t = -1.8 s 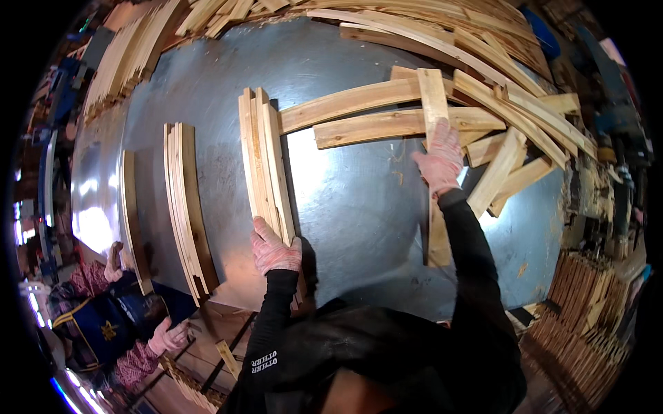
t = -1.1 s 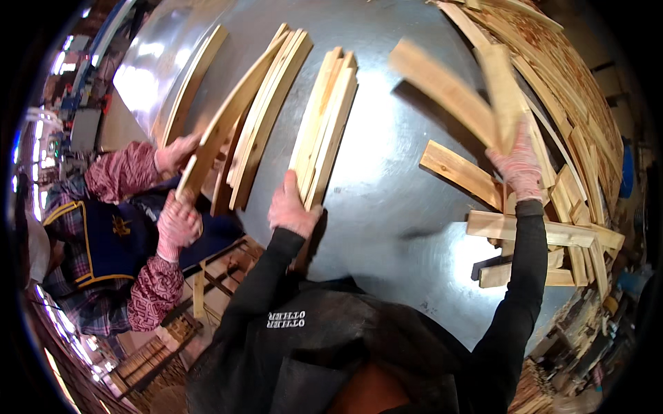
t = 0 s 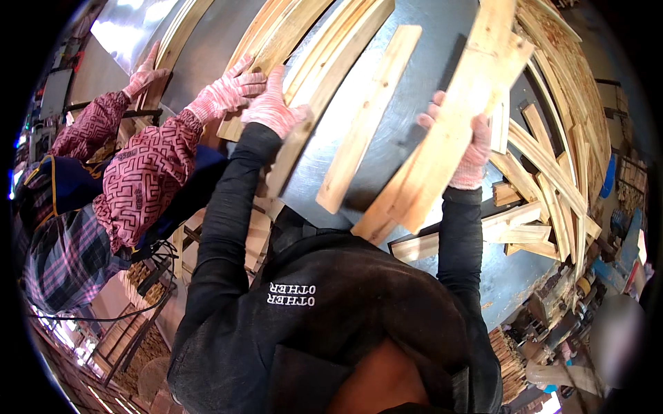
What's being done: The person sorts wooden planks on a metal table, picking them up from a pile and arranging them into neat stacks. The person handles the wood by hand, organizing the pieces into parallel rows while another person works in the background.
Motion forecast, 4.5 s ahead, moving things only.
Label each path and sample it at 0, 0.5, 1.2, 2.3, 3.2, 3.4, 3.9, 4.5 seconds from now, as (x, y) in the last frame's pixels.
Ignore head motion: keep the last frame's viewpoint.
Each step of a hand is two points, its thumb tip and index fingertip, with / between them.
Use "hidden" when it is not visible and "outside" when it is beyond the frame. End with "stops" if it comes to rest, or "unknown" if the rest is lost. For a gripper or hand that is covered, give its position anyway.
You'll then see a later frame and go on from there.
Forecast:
bundle of wooden planks: (326, 78) (318, 76) (325, 73) (263, 55) (256, 54) stops
tan wooden plank: (461, 114) (329, 122) hidden hidden hidden hidden hidden hidden
knotty wooden plank: hidden hidden hidden (418, 6) (282, 80) stops
pale wooden plank: hidden hidden hidden (480, 25) outside outside (214, 14) (212, 46)
small stack of wooden planks: hidden hidden hidden outside outside outside (416, 2) outside
left hand: (303, 110)/(275, 71) (314, 109)/(280, 69) (298, 117)/(294, 83) (249, 122)/(213, 89) outside outside (201, 50)/(191, 45) (234, 86)/(232, 77)
right hand: (493, 122)/(447, 92) (332, 89)/(350, 99) (332, 116)/(328, 115) (405, 63)/(435, 53) (511, 66)/(555, 64) (402, 60)/(439, 42) (430, 81)/(456, 60) (440, 61)/(472, 44)

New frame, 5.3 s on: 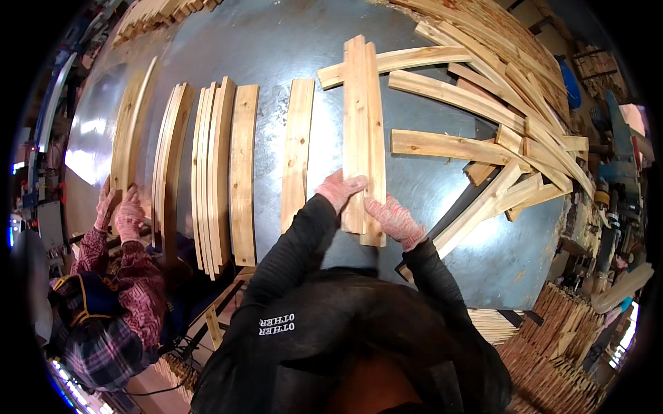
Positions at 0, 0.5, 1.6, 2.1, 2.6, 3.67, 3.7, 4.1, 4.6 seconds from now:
knotty wooden plank: (243, 171) (243, 171) (243, 171) (243, 171) (243, 171) (243, 171) (243, 171) (243, 164) (285, 156)
small stack of wooden planks: (363, 135) (347, 126) (330, 118) (317, 134) (286, 114) (199, 131) (199, 132) (196, 141) (196, 141)
light wooden plank: (399, 60) (414, 55) hidden hidden hidden hidden hidden hidden hidden
light wooden plank: hidden hidden hidden hidden (355, 43) (410, 79) (410, 80) (362, 108) hidden
left hand: (363, 183)/(353, 169) (350, 195)/(344, 187) (344, 204)/(319, 186) (321, 180)/(336, 169) (323, 178)/(312, 162) (212, 205)/(191, 195) (212, 203)/(192, 195) (252, 206)/(253, 200) (298, 195)/(307, 182)
right hand: (367, 203)/(370, 189) (396, 79)/(383, 56) (348, 159)/(363, 149) (356, 151)/(341, 143) (339, 132)/(344, 108) (410, 102)/(419, 105) (409, 104)/(417, 108) (381, 121)/(360, 136) (383, 110)/(410, 93)

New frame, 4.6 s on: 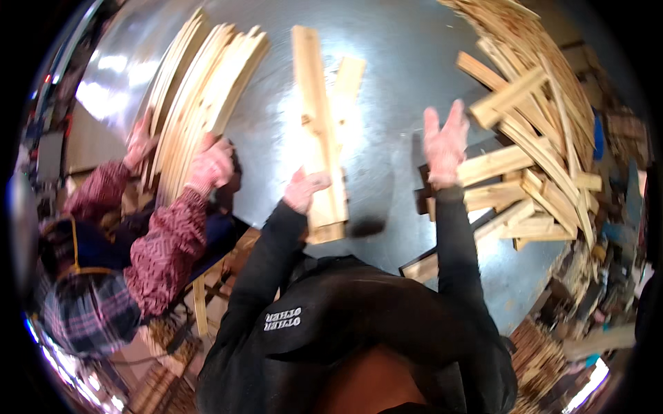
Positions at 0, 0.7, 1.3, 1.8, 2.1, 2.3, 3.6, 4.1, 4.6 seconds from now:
knotty wooden plank: (319, 135) (367, 124) (374, 131) (356, 133) (385, 116) (389, 116) hidden hidden hidden
light wooden plank: hidden (459, 142) (388, 125) (370, 131) hidden hidden hidden hidden hidden
light wooden plank: hidden (506, 75) (493, 66) (462, 92) (391, 119) (384, 123) hidden hidden hidden
thick bundle of wooden planks: hidden hidden hidden hidden hidden hidden (367, 104) (350, 94) (251, 104)
wide wooden plank: (492, 166) (492, 166) (492, 166) (492, 166) (492, 166) (492, 166) (492, 166) (492, 166) (452, 132)
left hand: (324, 179)/(334, 166) (354, 187)/(356, 174) (370, 184)/(381, 177) (349, 176)/(356, 164) (372, 171)/(381, 169) (382, 179)/(381, 176) (335, 140)/(350, 141) (354, 166)/(310, 132) (233, 179)/(209, 157)
right hand: (429, 112)/(459, 103) (455, 140)/(445, 117) (450, 81)/(438, 61) (438, 124)/(429, 111) (394, 180)/(389, 160) (471, 116)/(507, 110) (370, 170)/(370, 157) (340, 192)/(350, 170) (422, 168)/(463, 160)

